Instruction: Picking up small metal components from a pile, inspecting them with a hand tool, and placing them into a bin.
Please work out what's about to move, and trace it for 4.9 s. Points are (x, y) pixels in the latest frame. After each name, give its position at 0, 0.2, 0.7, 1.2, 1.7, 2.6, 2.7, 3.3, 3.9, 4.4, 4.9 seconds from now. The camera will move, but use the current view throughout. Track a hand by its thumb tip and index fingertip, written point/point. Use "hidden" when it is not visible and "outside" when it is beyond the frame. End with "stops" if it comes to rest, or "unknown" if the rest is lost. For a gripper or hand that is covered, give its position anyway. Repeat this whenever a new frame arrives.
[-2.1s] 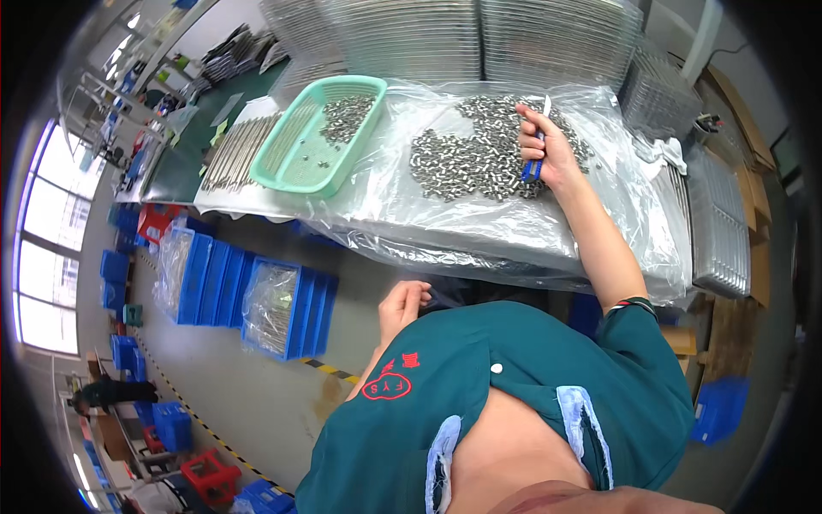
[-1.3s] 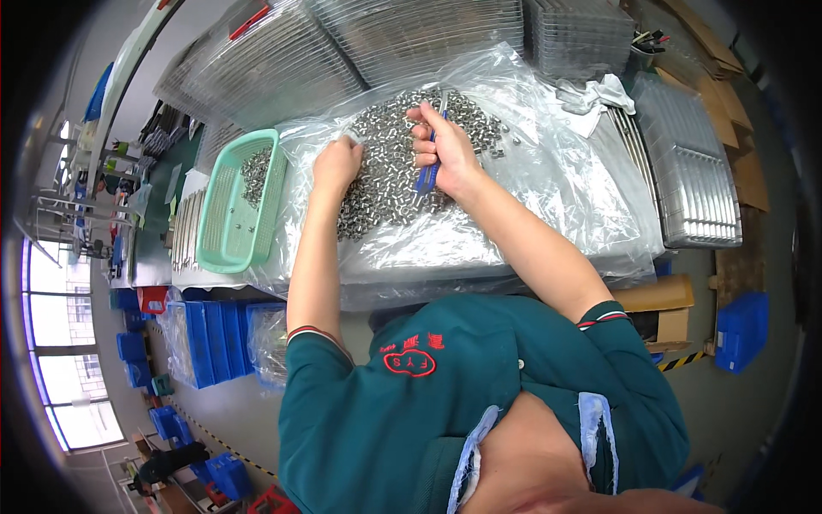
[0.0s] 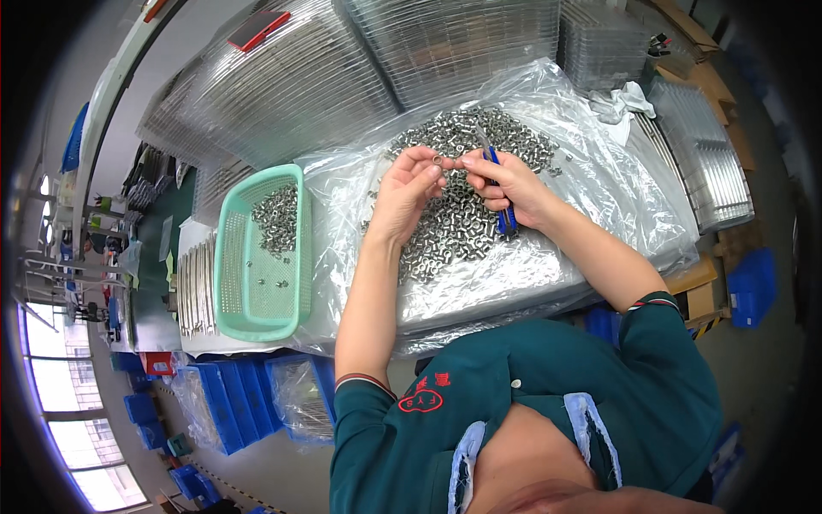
small metal fitting: (439, 159) (449, 165) (460, 171) (462, 172) (443, 161) (443, 164) (443, 164) (450, 164) (461, 171) stops
left hand: (436, 167)/(433, 152) (445, 172)/(440, 159) (441, 172)/(441, 167) (459, 179)/(455, 165) (442, 169)/(438, 155) (440, 170)/(436, 159) (441, 171)/(437, 159) (447, 174)/(446, 159) (461, 179)/(459, 160) stops
right hand: (468, 160)/(461, 167) (468, 162)/(462, 173) (469, 164)/(469, 178) (470, 168)/(472, 178) (482, 156)/(476, 145) (474, 175)/(472, 163) (473, 175)/(471, 161) (484, 152)/(470, 159) (470, 167)/(462, 174) stops

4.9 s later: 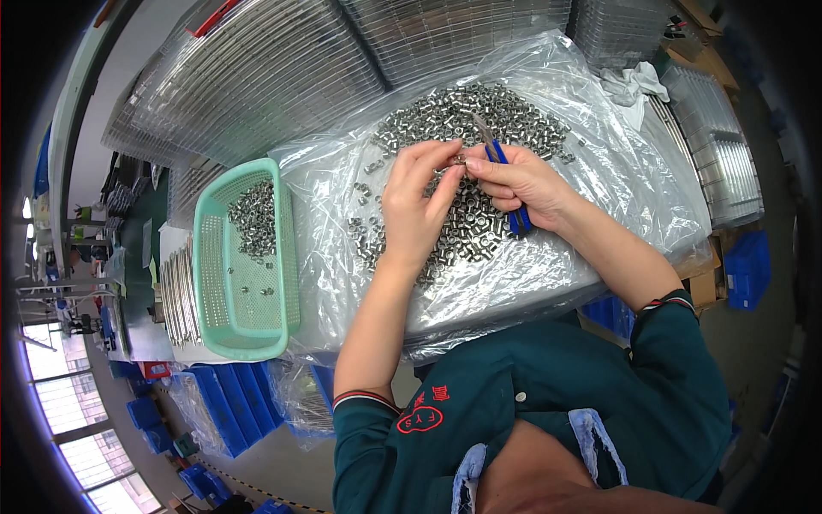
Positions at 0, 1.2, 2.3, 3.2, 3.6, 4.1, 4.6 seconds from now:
blue utility knife: (506, 177) (496, 163) (508, 179) (510, 178) (512, 166) (499, 162) (509, 175)
small metal fitting: (460, 158) (442, 149) (464, 160) (462, 157) (448, 150) (443, 150) (441, 149)
left hand: (456, 168)/(457, 147) (438, 158)/(435, 142) (463, 169)/(458, 151) (457, 166)/(461, 150) (444, 162)/(443, 143) (437, 157)/(435, 145) (438, 158)/(437, 145)
right hand: (472, 160)/(461, 164) (478, 162)/(476, 148) (475, 156)/(475, 170) (475, 156)/(479, 166) (488, 132)/(478, 138) (480, 159)/(479, 151) (485, 149)/(471, 174)

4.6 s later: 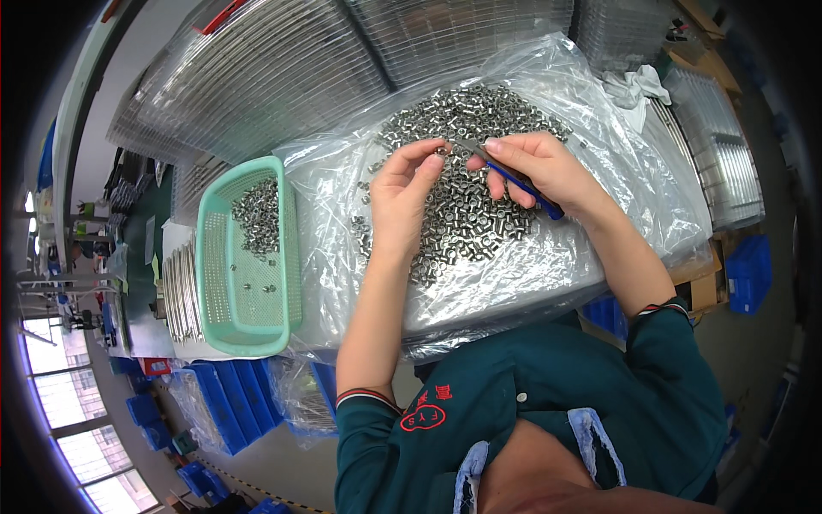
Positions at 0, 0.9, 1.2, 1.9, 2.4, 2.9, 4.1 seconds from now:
blue utility knife: (511, 176) (505, 164) (517, 159) (510, 178) (510, 175) (502, 163) (519, 168)
small metal fitting: (444, 149) (443, 152) (443, 152) (461, 159) (464, 161) (442, 152) (447, 153)
left hand: (441, 158)/(440, 145) (432, 153)/(442, 144) (436, 154)/(443, 145) (458, 168)/(433, 125) (462, 170)/(438, 128) (443, 159)/(417, 123) (445, 161)/(420, 123)
right hand: (488, 149)/(473, 175) (479, 168)/(477, 150) (496, 136)/(483, 130) (478, 156)/(464, 170) (476, 157)/(473, 167) (482, 161)/(484, 155) (493, 135)/(478, 147)

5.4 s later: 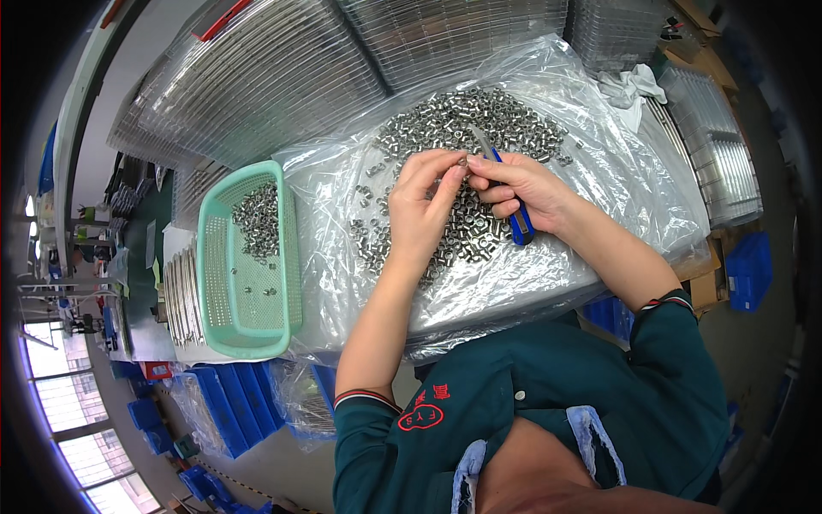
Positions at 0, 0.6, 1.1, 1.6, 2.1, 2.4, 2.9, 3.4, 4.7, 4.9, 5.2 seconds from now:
small metal fitting: (464, 162) (466, 165) (447, 156) hidden hidden hidden hidden hidden hidden hidden hidden
small metal fitting: hidden hidden hidden hidden (425, 160) (464, 163) stops
left hand: (460, 171)/(460, 155) (464, 174)/(460, 155) (439, 161)/(436, 148) (338, 143)/(349, 130) (427, 167)/(422, 160) (459, 172)/(455, 159) (466, 173)/(461, 157) (459, 169)/(450, 155) (462, 171)/(453, 152) stops
right hand: (475, 158)/(477, 173) (473, 157)/(477, 174) (474, 157)/(462, 169) (493, 130)/(476, 157) (480, 147)/(463, 162) (473, 160)/(473, 172) (473, 158)/(469, 173) (477, 150)/(466, 170) (475, 157)/(466, 164) (474, 158)/(472, 168) (474, 154)/(467, 171)

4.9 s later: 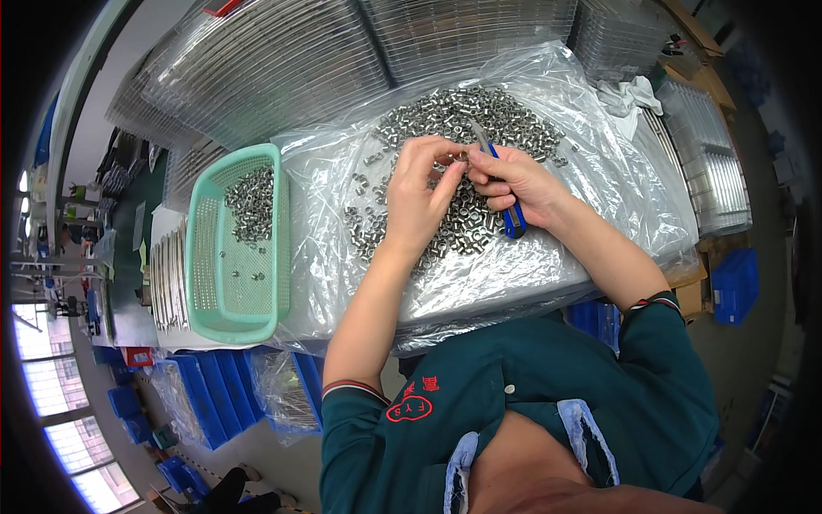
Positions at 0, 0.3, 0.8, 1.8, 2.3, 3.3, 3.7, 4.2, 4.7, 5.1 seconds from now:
small metal fitting: hidden hidden hidden (464, 159) (465, 157) (463, 154) (462, 155) (463, 157) (446, 146) hidden
left hand: (460, 166)/(457, 148) (463, 167)/(458, 148) (262, 157)/(272, 142) (461, 167)/(456, 154) (458, 161)/(449, 150) (459, 166)/(459, 146) (460, 165)/(460, 146) (459, 167)/(459, 148) (446, 157)/(441, 139) (298, 136)/(304, 123)

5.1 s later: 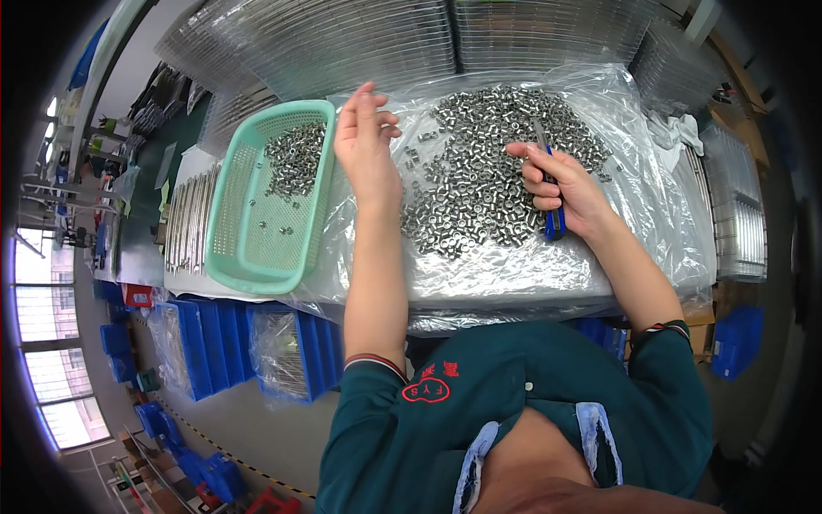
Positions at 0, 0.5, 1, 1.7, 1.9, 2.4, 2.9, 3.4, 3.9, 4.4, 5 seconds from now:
left hand: (364, 97)/(370, 86) (432, 135)/(427, 125) (512, 158)/(516, 117) (502, 147)/(498, 138) (516, 161)/(515, 145) (514, 158)/(511, 146) (513, 159)/(512, 138) (512, 158)/(512, 141) (515, 161)/(511, 140) (370, 100)/(370, 94) (489, 137)/(484, 123)
right hand: (532, 147)/(509, 150) (532, 147)/(510, 151) (527, 147)/(528, 163) (533, 142)/(512, 157) (530, 148)/(527, 162) (529, 148)/(530, 161) (528, 149)/(517, 151) (529, 148)/(525, 158) (529, 147)/(514, 158) (530, 146)/(508, 151) (528, 147)/(509, 153)

